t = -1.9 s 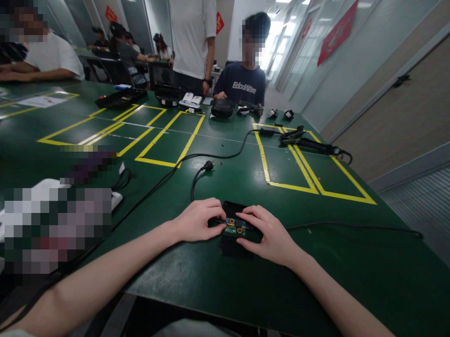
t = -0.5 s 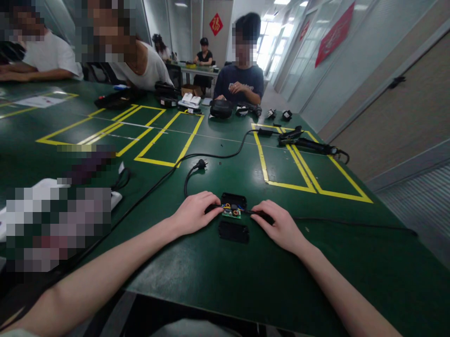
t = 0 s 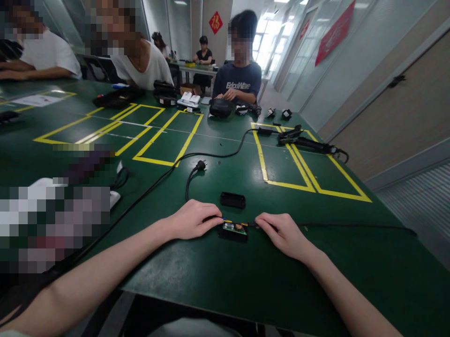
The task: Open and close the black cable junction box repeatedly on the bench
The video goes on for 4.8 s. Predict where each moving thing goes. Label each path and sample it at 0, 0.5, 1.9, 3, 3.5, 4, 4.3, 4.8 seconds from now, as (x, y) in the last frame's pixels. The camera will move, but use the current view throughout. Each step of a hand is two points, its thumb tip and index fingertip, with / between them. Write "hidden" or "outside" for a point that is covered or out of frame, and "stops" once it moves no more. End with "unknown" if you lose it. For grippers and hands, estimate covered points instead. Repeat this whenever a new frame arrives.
black junction box lid: (233, 199) (233, 199) (233, 199) (233, 199) (236, 206) (239, 209) (237, 209) (234, 220)
left hand: (222, 220)/(218, 224) (219, 219)/(218, 216) (218, 217)/(219, 223) (225, 216)/(224, 201) (225, 228)/(233, 197) (224, 229)/(235, 201) (224, 228)/(234, 202) (224, 229)/(230, 219)
right hand: (255, 219)/(256, 232) (253, 218)/(247, 222) (250, 223)/(246, 226) (251, 209)/(248, 204) (246, 212)/(248, 202) (243, 215)/(248, 210) (242, 214)/(247, 211) (250, 228)/(243, 219)

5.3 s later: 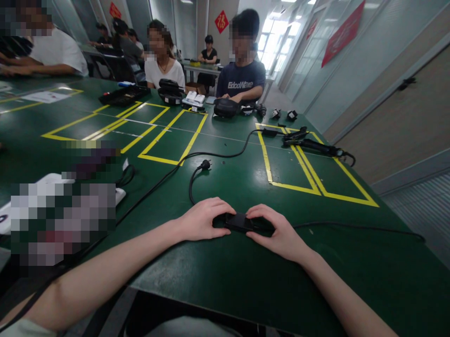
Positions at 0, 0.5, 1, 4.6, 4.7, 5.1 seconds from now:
black power cable with inline circuit board: (239, 225) (238, 226) (240, 228) (353, 202) (335, 205) (239, 226)
black junction box lid: (239, 221) (238, 224) (240, 225) hidden hidden (240, 204)
black junction box base shell: (238, 229) (237, 231) (239, 233) (337, 197) (327, 202) (240, 241)
left hand: (229, 232)/(235, 218) (226, 228)/(234, 218) (236, 234)/(236, 220) (229, 230)/(234, 229) (230, 231)/(234, 230) (233, 233)/(238, 220)
right hand: (249, 232)/(247, 221) (245, 232)/(242, 223) (241, 234)/(238, 225) (347, 199)/(353, 201) unknown

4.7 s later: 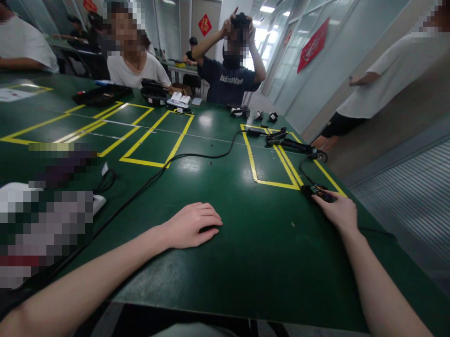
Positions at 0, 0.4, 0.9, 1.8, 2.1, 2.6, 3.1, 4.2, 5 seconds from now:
black power cable with inline circuit board: (313, 199) (227, 226) (223, 225) (220, 226) (220, 225) (218, 222) (218, 217) (218, 222) (221, 219)
black junction box base shell: (305, 196) (226, 240) (217, 245) stops
left hand: (218, 231)/(223, 230) (221, 233)/(226, 220) (217, 246)/(228, 209) (210, 222)/(209, 224) (210, 221)/(208, 225) (208, 218)/(207, 221) (207, 214)/(206, 218) (205, 220)/(202, 223) (204, 219)/(207, 219)

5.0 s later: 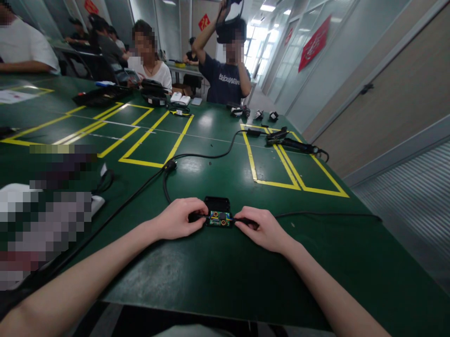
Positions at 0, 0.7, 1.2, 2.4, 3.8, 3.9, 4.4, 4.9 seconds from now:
black junction box lid: (217, 204) (217, 204) (219, 204) (223, 204) (225, 207) (225, 208) (224, 219) (224, 222)
left hand: (203, 219)/(205, 220) (207, 216)/(206, 221) (205, 212)/(209, 208) (205, 213)/(221, 192) (204, 214)/(218, 200) (205, 218)/(217, 207) (212, 225)/(197, 229) (211, 229)/(212, 219)
right hand: (236, 222)/(233, 225) (235, 212)/(234, 221) (234, 212)/(232, 212) (234, 207)/(235, 205) (235, 210)/(232, 206) (237, 211)/(232, 208) (231, 223)/(228, 215) (228, 228)/(229, 220)

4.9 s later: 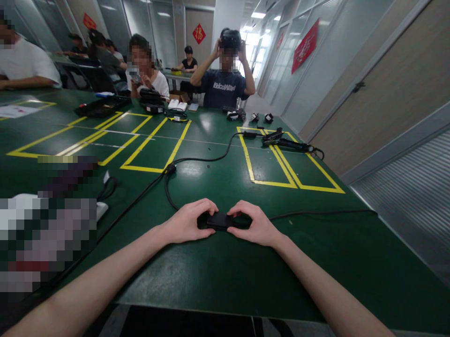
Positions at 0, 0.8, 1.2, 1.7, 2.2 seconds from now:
left hand: (212, 230)/(212, 220) (213, 227)/(221, 215) (219, 228)/(219, 218) (220, 228)/(222, 213) (222, 227)/(220, 204)
right hand: (228, 228)/(229, 220) (226, 229)/(221, 218) (221, 229)/(219, 221) (222, 231)/(221, 217) (227, 221)/(224, 212)

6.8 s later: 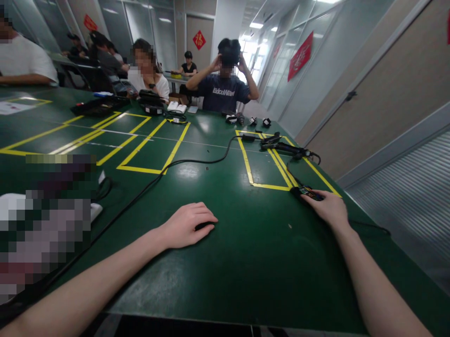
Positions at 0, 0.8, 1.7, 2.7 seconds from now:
black power cable with inline circuit board: (308, 193) (227, 234) (218, 219) (216, 215)
black junction box base shell: (296, 192) (215, 233) stops
left hand: (214, 226)/(218, 226) (219, 247)/(222, 221) (214, 227)/(217, 212) (201, 213)/(202, 211)
right hand: (296, 193)/(302, 192) (238, 238)/(226, 219) (230, 220)/(236, 225) (228, 216)/(235, 222)

